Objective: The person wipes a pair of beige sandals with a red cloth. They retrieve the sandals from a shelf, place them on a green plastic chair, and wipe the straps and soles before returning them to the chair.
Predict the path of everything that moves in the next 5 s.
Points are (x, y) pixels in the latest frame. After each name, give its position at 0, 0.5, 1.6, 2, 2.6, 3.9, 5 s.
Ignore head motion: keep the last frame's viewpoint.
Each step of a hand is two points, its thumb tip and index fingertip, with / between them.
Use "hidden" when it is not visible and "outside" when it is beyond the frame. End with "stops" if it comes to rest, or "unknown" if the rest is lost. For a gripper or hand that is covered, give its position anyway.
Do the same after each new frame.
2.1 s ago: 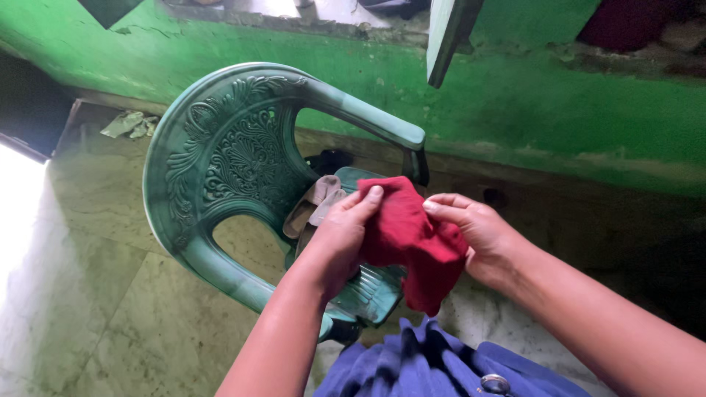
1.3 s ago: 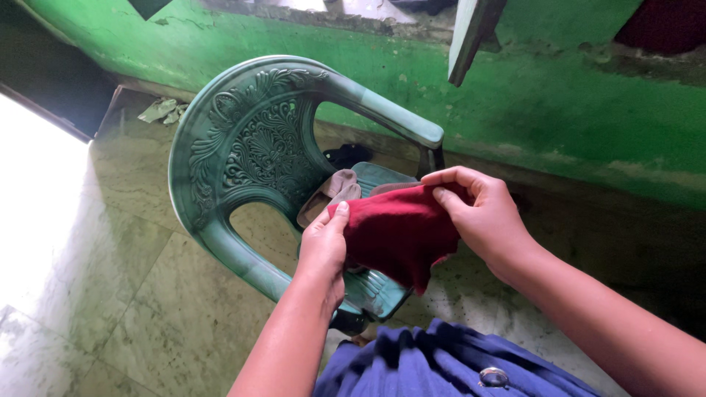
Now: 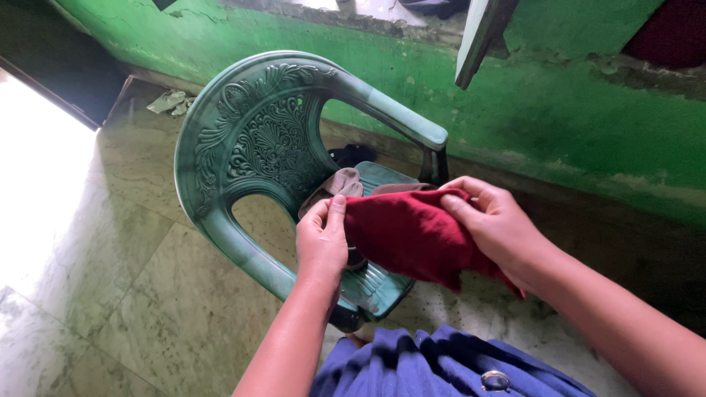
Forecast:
red cloth: (414, 235) (388, 236) (423, 271) (481, 259) (685, 240) outside outside
left hand: (339, 195)/(356, 206) (330, 190)/(342, 203) (422, 241)/(396, 220) (469, 226)/(451, 209) (674, 191)/(657, 185) outside outside
right hand: (441, 196)/(430, 200) (430, 234)/(435, 235) (444, 226)/(437, 218) (518, 244)/(509, 234) outside outside outside

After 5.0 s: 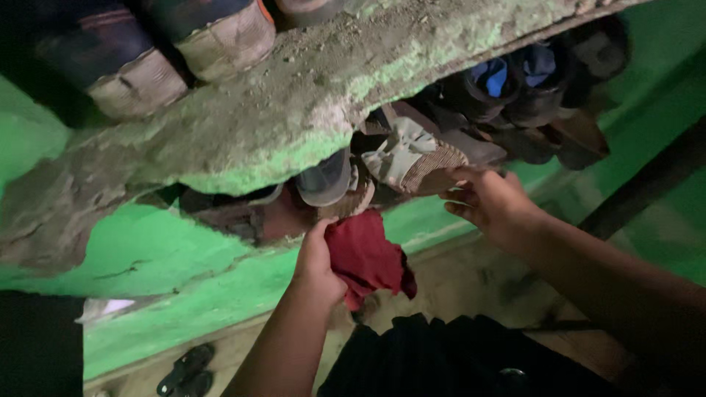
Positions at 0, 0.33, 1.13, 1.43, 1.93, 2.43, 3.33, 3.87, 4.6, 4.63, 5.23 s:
red cloth: (366, 257) (355, 257) (352, 275) (355, 322) outside outside outside outside outside outside outside
beige sandal with bow: (413, 158) (413, 177) (419, 216) (400, 235) (351, 320) outside outside outside outside outside outside
beige sandal with bow: (350, 201) (333, 201) (335, 209) (328, 251) (292, 382) outside outside hidden hidden hidden hidden
left hand: (333, 217)/(351, 220) (321, 215)/(338, 221) (321, 233)/(352, 234) (316, 282)/(341, 273) outside outside outside outside outside outside outside
right hand: (458, 172)/(453, 175) (463, 193)/(458, 200) (465, 233)/(463, 234) (443, 245)/(442, 247) (389, 303)/(391, 305) outside outside outside outside outside outside

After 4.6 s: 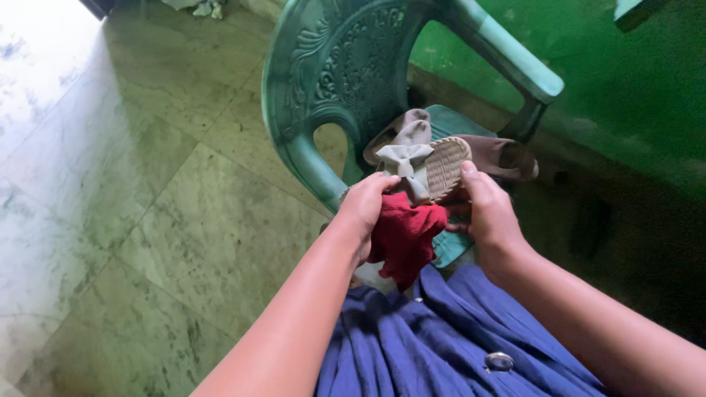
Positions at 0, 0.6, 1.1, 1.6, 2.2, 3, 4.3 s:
red cloth: (406, 234) (473, 223) (500, 213) (492, 208) (491, 101) (410, 86) (380, 94)
beige sandal with bow: (422, 170) (463, 143) (472, 142) (460, 143) (414, 136) (361, 48) (349, 88)
left hand: (395, 175)/(407, 176) (447, 159)/(471, 169) (456, 166)/(479, 174) (441, 164)/(463, 172) (413, 113)/(419, 128) (354, 30)/(368, 30) (371, 75)/(386, 62)
right hand: (468, 167)/(447, 179) (480, 221)/(467, 198) (508, 210)/(494, 190) (500, 204)/(490, 176) (506, 94)/(534, 42) (422, 68)/(414, 12) (388, 106)/(371, 44)

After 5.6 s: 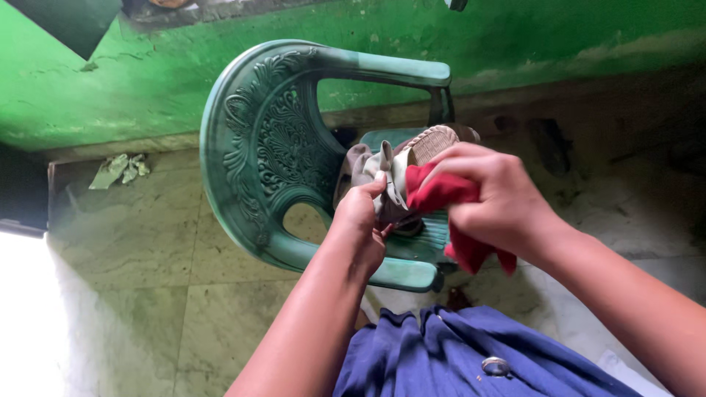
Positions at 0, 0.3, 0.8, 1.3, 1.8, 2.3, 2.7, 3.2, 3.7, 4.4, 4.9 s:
red cloth: (452, 207) (493, 156) (522, 159) (556, 147) (537, 152) (444, 142) (412, 137) (404, 131) (423, 142) (440, 100) (429, 127)
beige sandal with bow: (397, 176) (429, 177) (460, 183) (487, 170) (465, 175) (390, 154) (362, 148) (365, 142) (362, 146) (371, 125) (363, 124)
left hand: (382, 176)/(394, 176) (419, 174)/(426, 172) (456, 171)/(462, 166) (488, 151)/(491, 149) (461, 155)/(467, 151) (392, 135)/(400, 135) (362, 126)/(371, 124) (358, 122)/(368, 122) (373, 119)/(379, 117) (339, 105)/(357, 106) (331, 98)/(368, 92)
right hand: (460, 210)/(419, 195) (496, 121)/(493, 104) (518, 161)/(486, 151) (551, 133)/(517, 121) (538, 144)/(495, 141) (439, 122)/(408, 111) (413, 125)/(379, 114) (415, 129)/(371, 123) (412, 119)/(385, 103) (444, 59)/(417, 41) (425, 121)/(389, 114)

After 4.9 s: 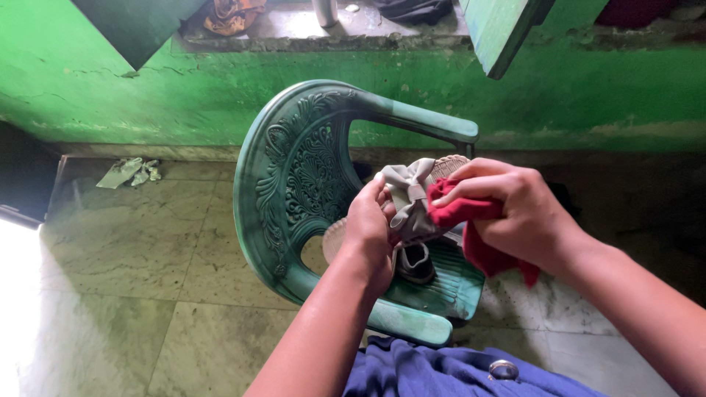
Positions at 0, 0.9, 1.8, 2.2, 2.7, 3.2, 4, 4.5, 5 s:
red cloth: (474, 224) (472, 199) (425, 215) (416, 208) (456, 192) (479, 211) (498, 204) (492, 230) (496, 226)
beige sandal with bow: (405, 203) (411, 208) (388, 205) (391, 203) (403, 204) (413, 214) (413, 198) (405, 199) (423, 195)
left hand: (379, 176)/(414, 174) (367, 157)/(420, 177) (346, 155)/(406, 177) (345, 157)/(410, 180) (360, 154)/(420, 178) (439, 202)/(438, 193) (443, 227)/(430, 195) (423, 218)/(422, 193) (437, 229)/(441, 199)
right hand: (470, 216)/(438, 205) (477, 192)/(442, 165) (427, 224)/(409, 206) (416, 228)/(406, 214) (459, 168)/(433, 139) (490, 177)/(461, 153) (513, 160)/(485, 140) (509, 208)/(468, 197) (497, 204)/(450, 179)

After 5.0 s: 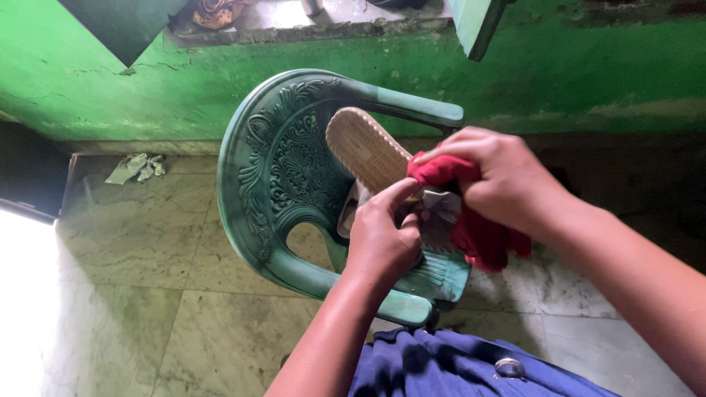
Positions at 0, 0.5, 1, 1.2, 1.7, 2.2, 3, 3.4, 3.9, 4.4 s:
red cloth: (469, 210) (519, 229) (603, 228) (550, 204) (551, 236) (500, 235) (453, 163) (414, 183) (483, 233) (411, 200)
beige sandal with bow: (397, 180) (431, 203) (436, 211) (457, 232) (464, 220) (438, 260) (418, 187) (414, 156) (385, 159) (385, 169)
left hand: (413, 214)/(416, 183) (436, 221)/(434, 191) (457, 220)/(442, 205) (491, 230)/(474, 214) (509, 239)/(489, 214) (469, 253)/(471, 233) (389, 146)/(428, 163) (348, 138)/(414, 153) (320, 136)/(377, 136) (346, 152)/(386, 153)
right hand: (470, 186)/(420, 162) (516, 207)/(478, 184) (602, 204)/(549, 185) (541, 197)/(518, 163) (527, 207)/(501, 186) (468, 227)/(450, 200) (436, 149)/(421, 126) (428, 200)/(403, 176) (483, 205)/(459, 177) (414, 206)/(397, 173)

